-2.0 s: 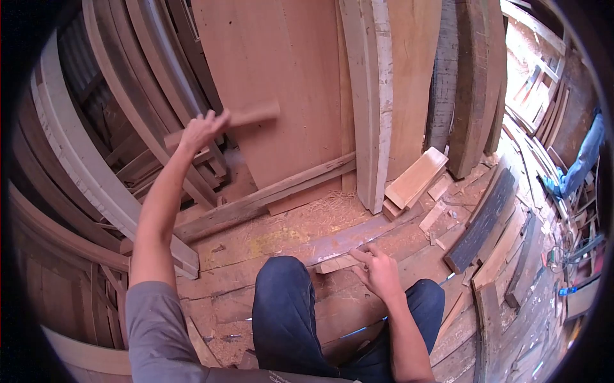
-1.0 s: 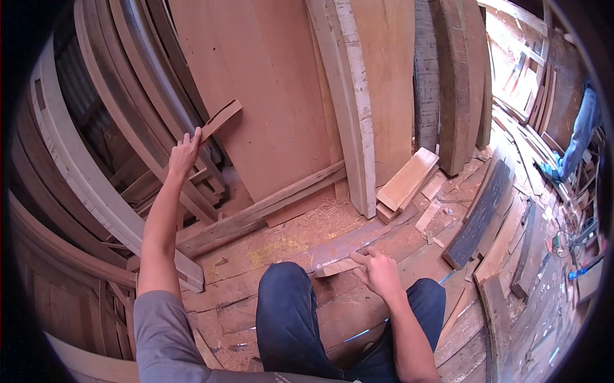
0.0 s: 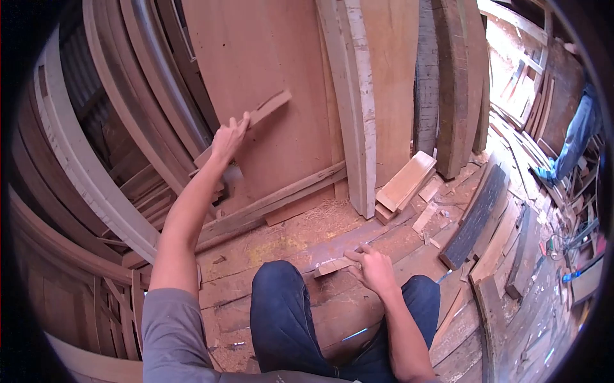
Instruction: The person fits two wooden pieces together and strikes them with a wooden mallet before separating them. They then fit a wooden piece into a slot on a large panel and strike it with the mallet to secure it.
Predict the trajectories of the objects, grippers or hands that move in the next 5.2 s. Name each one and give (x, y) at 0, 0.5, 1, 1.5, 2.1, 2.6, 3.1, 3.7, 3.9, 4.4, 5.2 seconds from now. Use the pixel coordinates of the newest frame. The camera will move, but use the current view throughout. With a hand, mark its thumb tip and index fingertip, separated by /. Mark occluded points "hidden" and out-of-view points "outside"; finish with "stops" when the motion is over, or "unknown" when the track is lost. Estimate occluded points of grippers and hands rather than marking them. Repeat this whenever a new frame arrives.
long wooden stick with dark end: (242, 125) (252, 118) (249, 122) (249, 106) (252, 113) (249, 107) (245, 101) (254, 137) (257, 133) (259, 132) (257, 148)
short flat wooden board: (336, 265) (342, 257) (346, 258) (346, 255) (346, 256) (347, 252) (347, 255) (343, 254) (341, 253) (343, 251) (347, 251)
left hand: (238, 129)/(244, 113) (257, 120)/(258, 105) (247, 123)/(253, 110) (246, 113)/(252, 97) (253, 115)/(264, 102) (249, 106)/(258, 91) (246, 99)/(248, 86) (267, 131)/(264, 122) (276, 127)/(279, 106) (273, 131)/(281, 111) (273, 140)/(280, 125)
right hand: (349, 269)/(346, 252) (359, 261)/(359, 247) (362, 261)/(365, 245) (362, 257)/(366, 245) (359, 259)/(363, 245) (363, 256)/(368, 242) (359, 257)/(364, 245) (353, 257)/(358, 244) (352, 257)/(356, 244) (350, 254)/(356, 242) (354, 256)/(360, 244)

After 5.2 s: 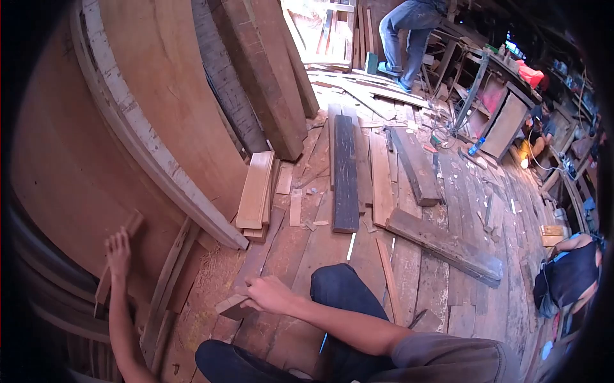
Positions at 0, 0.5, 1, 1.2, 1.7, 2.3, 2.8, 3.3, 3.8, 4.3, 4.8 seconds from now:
long wooden stick with dark end: (114, 260) (145, 239) (221, 267) (219, 272) (224, 277) (269, 287) (255, 271) (268, 262) (328, 240) (316, 238) (239, 259)
short flat wooden board: (236, 306) (246, 305) (266, 296) (262, 293) (261, 295) (273, 301) (263, 303) (258, 296) (253, 288) (244, 282) (231, 279)
left hand: (120, 243)/(116, 226) (150, 238)/(132, 224) (220, 251)/(199, 239) (222, 262)/(201, 248) (231, 278)/(212, 259) (266, 295)/(272, 279) (270, 292)/(240, 255) (240, 301)/(232, 290) (240, 283)/(230, 273) (229, 278)/(222, 268) (218, 268)/(208, 263)
right hand: (245, 306)/(242, 292) (251, 295)/(249, 281) (267, 285)/(264, 271) (265, 283)/(264, 272) (252, 294)/(255, 269) (252, 294)/(243, 278) (250, 286)/(247, 269) (251, 264)/(256, 257) (293, 236)/(297, 220) (310, 221)/(303, 231) (253, 277)/(255, 258)

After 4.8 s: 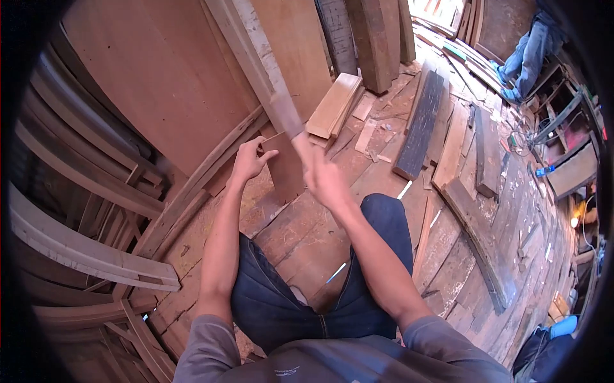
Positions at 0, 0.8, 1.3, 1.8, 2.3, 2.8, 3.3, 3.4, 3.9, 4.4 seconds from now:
long wooden stick with dark end: (303, 146) (322, 118) (291, 140) (298, 134) (304, 124) (334, 121) (342, 123) (332, 134) (285, 168) (281, 179)
short flat wooden board: (284, 168) (283, 170) (282, 177) (283, 174) (282, 171) (280, 170) (261, 153) (264, 147) (255, 137) (250, 147)
left hand: (276, 152)/(268, 145) (275, 161)/(267, 151) (283, 162)/(274, 150) (282, 161)/(273, 151) (276, 159)/(267, 150) (273, 156)/(261, 152) (237, 134)/(230, 142) (232, 133)/(225, 140) (210, 136)/(215, 142) (216, 137)/(217, 148)
right hand: (309, 168)/(319, 150) (304, 140)/(326, 110) (299, 167)/(306, 140) (302, 159)/(313, 141) (300, 157)/(311, 135) (314, 145)/(319, 138) (322, 149)/(328, 149) (311, 158)/(318, 158) (283, 190)/(295, 188) (283, 198)/(293, 194)

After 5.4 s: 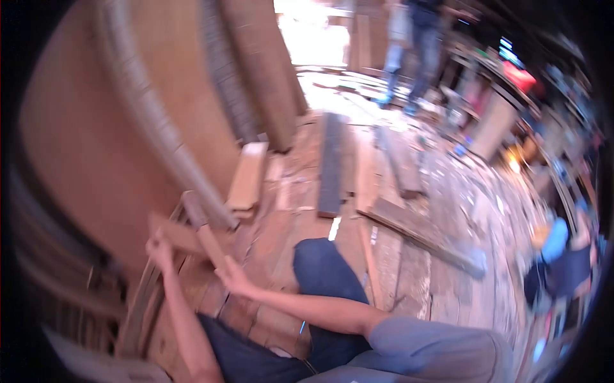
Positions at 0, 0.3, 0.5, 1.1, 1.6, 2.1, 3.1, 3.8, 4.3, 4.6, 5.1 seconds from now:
long wooden stick with dark end: (211, 244) (222, 263) (227, 265) (224, 266) (223, 260) (225, 236) (240, 232) (242, 248) (246, 274) (237, 281) (211, 280)
short flat wooden board: (184, 239) (195, 238) (195, 238) (189, 233) (189, 235) (188, 229) (191, 232) (216, 262) (221, 268) (210, 282) (181, 275)
left hand: (159, 228)/(158, 238) (161, 225)/(162, 237) (158, 228)/(157, 240) (153, 228)/(156, 241) (153, 229)/(154, 241) (149, 229)/(152, 242) (147, 231)/(153, 243) (187, 237)/(179, 241) (194, 250)/(191, 252) (176, 258)/(179, 258) (149, 261)/(155, 263)
right hand: (216, 264)/(222, 251) (223, 275)/(232, 263) (225, 279)/(232, 273) (225, 273)/(234, 266) (218, 272)/(228, 260) (217, 246)/(227, 245) (227, 255)/(238, 252) (234, 260)/(236, 266) (241, 275)/(241, 281) (229, 277)/(231, 282) (205, 285)/(210, 291)

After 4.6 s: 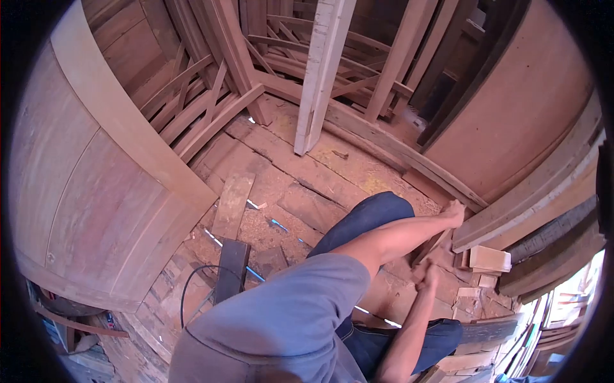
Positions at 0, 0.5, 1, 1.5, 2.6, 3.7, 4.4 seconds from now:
long wooden stick with dark end: (429, 264) (449, 250) (459, 260) (452, 265) (446, 259) (455, 263) (441, 261)
short flat wooden board: (434, 240) (447, 215) (444, 210) (444, 222) (456, 226) (451, 235) (440, 229)
left hand: (460, 211)/(456, 212) (461, 184)/(456, 187) (460, 185)/(458, 185) (469, 202)/(462, 199) (473, 205)/(459, 196) (469, 216)/(457, 200) (461, 206)/(453, 190)
right hand: (435, 258)/(428, 258) (443, 243)/(436, 246) (450, 255)/(447, 256) (453, 261)/(447, 263) (442, 256)/(439, 254) (450, 260)/(446, 263) (441, 256)/(433, 258)

